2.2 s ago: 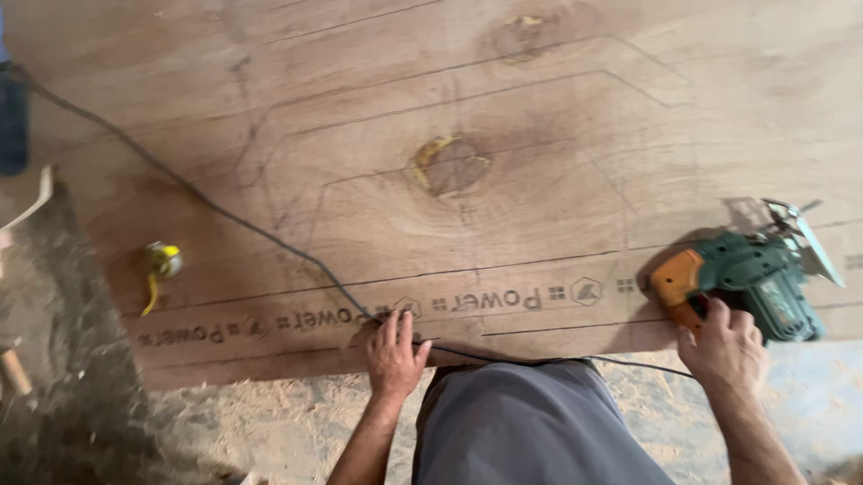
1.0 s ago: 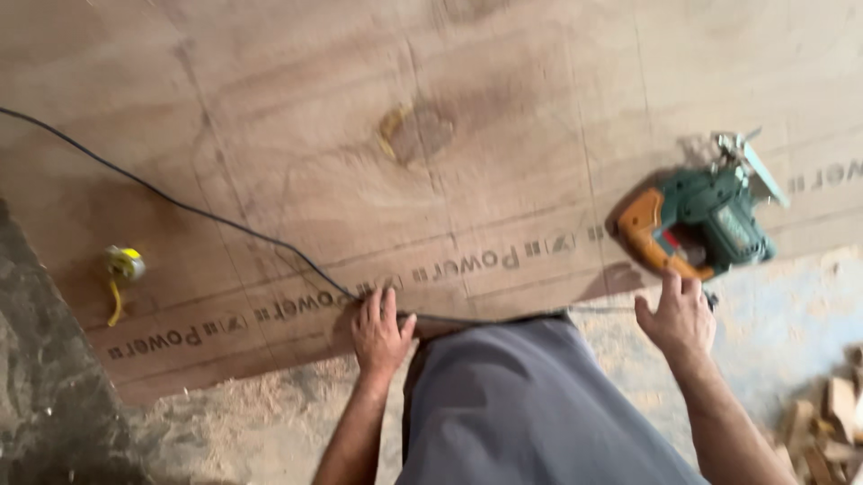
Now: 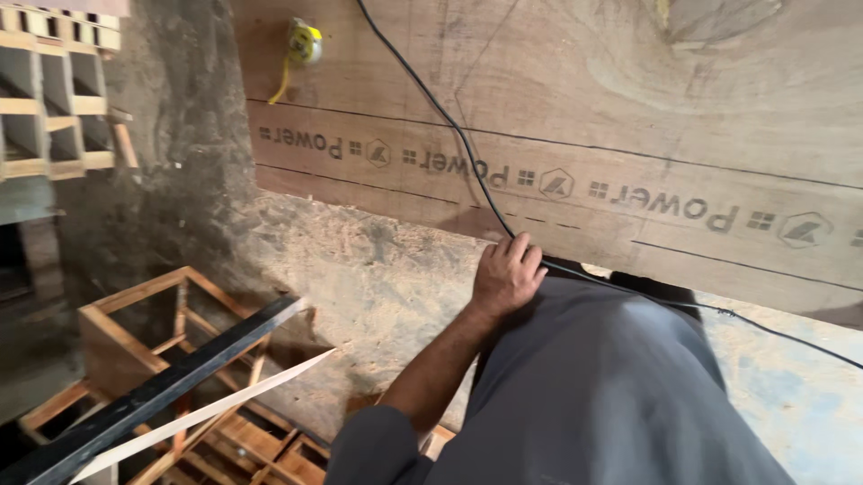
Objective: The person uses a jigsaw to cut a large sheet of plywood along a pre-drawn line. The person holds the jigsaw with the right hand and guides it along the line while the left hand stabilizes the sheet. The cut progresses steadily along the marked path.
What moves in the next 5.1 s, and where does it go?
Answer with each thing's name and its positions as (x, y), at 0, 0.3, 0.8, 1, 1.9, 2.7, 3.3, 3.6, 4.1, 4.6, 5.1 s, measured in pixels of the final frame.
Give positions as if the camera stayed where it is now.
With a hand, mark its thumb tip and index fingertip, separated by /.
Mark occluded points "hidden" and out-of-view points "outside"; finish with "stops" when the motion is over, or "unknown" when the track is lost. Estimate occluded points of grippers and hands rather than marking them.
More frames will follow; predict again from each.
left hand: (543, 268)/(533, 246) (542, 270)/(537, 240) (549, 267)/(549, 234) (558, 263)/(562, 226) (575, 275)/(551, 235) (598, 300)/(584, 261) (756, 322)/(743, 309) (783, 295)/(769, 286) (788, 285)/(775, 278) (779, 275)/(766, 280) (779, 277)/(760, 275)

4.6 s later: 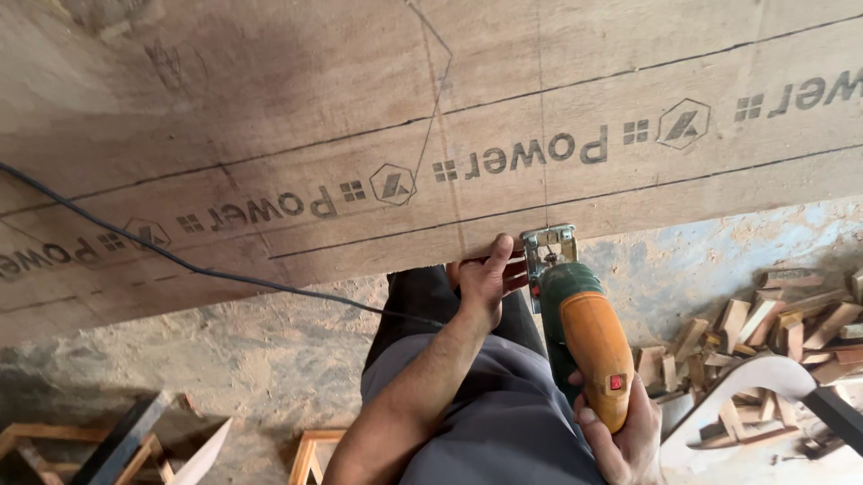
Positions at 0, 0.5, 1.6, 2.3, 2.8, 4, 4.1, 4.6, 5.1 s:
green and orange jigsaw: (581, 331) (579, 320) (581, 298) (574, 266) (569, 300) (605, 271) (603, 271) (597, 274) (596, 272)
left hand: (508, 240)/(515, 245) (509, 242)/(508, 241) (495, 217)/(514, 218) (480, 212)/(503, 218) (501, 218)/(515, 224) (498, 226)/(510, 237) stops
right hand: (590, 406)/(590, 371) (569, 395)/(584, 369) (581, 338)/(594, 322) (571, 272)/(585, 256) (573, 333)/(586, 310) (588, 341)/(597, 337) stops

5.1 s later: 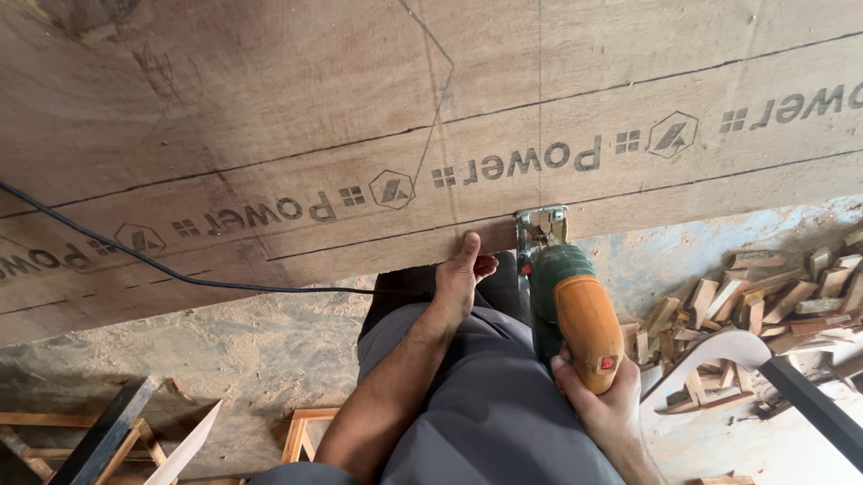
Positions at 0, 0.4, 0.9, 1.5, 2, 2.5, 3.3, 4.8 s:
green and orange jigsaw: (572, 304) (572, 309) (573, 309) (576, 308) (577, 303) (578, 302) (579, 300) (573, 282)
left hand: (472, 237)/(485, 245) (474, 242)/(486, 251) (474, 244)/(485, 254) (476, 246)/(487, 263) (476, 247)/(486, 266) (477, 249)/(486, 268) (478, 250)/(486, 273) (632, 350)/(615, 283)
right hand: (557, 362)/(566, 357) (558, 365)/(565, 362) (560, 367)/(567, 362) (563, 365)/(571, 359) (564, 362)/(573, 358) (565, 362)/(574, 358) (566, 360)/(574, 354) (575, 357)/(577, 329)

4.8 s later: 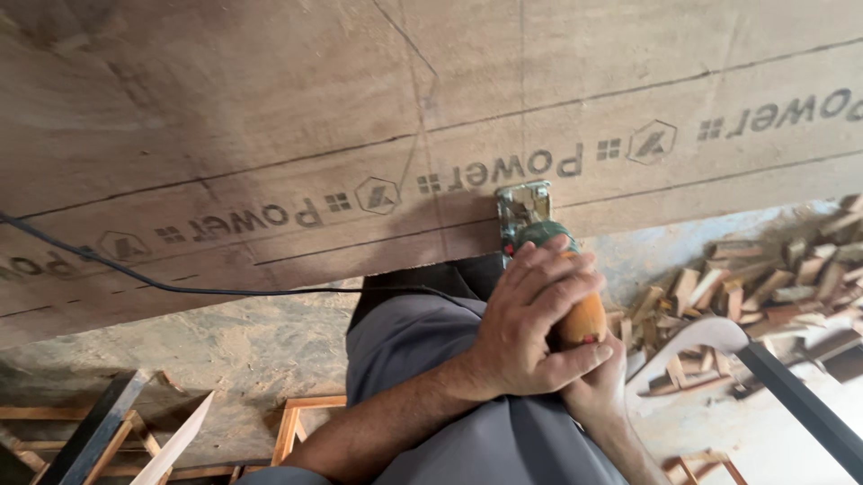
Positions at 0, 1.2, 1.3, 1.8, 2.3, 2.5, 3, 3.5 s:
green and orange jigsaw: (553, 275) (550, 264) (552, 264) (553, 263) (568, 272) stops
left hand: (609, 346)/(593, 278) (602, 343)/(584, 281) (599, 351)/(577, 279) (611, 333)/(586, 277) (537, 366)/(530, 326) (541, 415)/(552, 343) (547, 424)/(557, 341) (546, 429)/(564, 354)

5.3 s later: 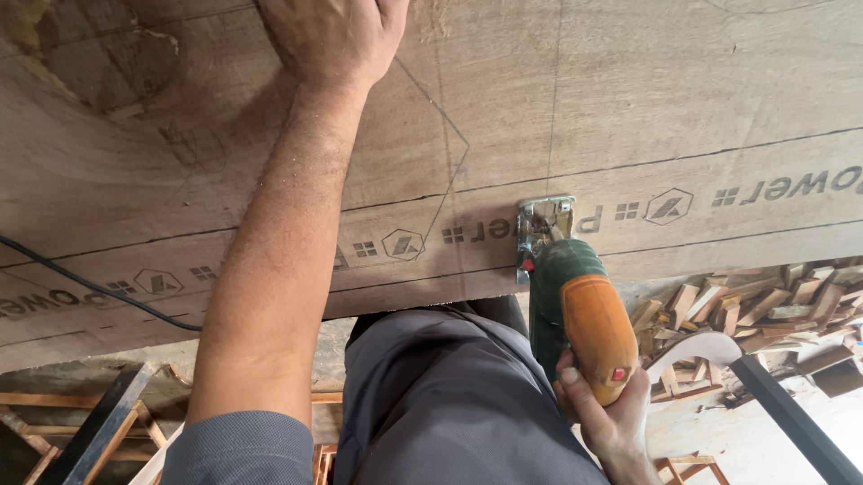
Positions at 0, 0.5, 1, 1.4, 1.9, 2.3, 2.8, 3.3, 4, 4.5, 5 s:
green and orange jigsaw: (580, 306) (582, 304) (580, 299) (583, 294) (583, 290) (583, 286) (581, 284) (581, 278) (578, 270) (581, 263) (584, 255)
right hand: (565, 368)/(567, 363) (567, 368)/(569, 362) (568, 365)/(569, 362) (571, 361)/(572, 357) (571, 357)/(570, 352) (570, 353)/(571, 346) (569, 350)/(568, 346) (567, 344)/(567, 337) (565, 336)/(566, 332) (568, 330)/(567, 326) (576, 321)/(574, 316)

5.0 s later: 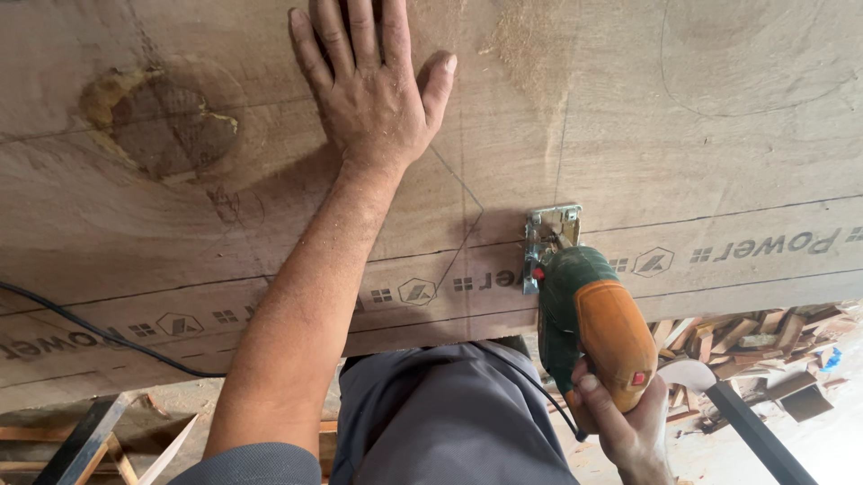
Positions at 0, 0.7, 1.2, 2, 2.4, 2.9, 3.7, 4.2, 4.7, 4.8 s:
green and orange jigsaw: (592, 311) (591, 310) (590, 311) (588, 308) (587, 305) (590, 300) (593, 295) stops
left hand: (453, 52)/outside (447, 64)/outside (444, 66)/outside (444, 63)/outside (440, 63)/outside (438, 64)/outside (439, 62)/outside (441, 61)/outside stops
right hand: (585, 376)/(583, 369) (577, 385)/(578, 356) (576, 381)/(583, 353) (574, 378)/(579, 352) (576, 378)/(583, 351) (579, 377)/(583, 346) (582, 374)/(586, 343) (583, 370)/(591, 339) (580, 367)/(588, 343) (580, 368)/(584, 347)

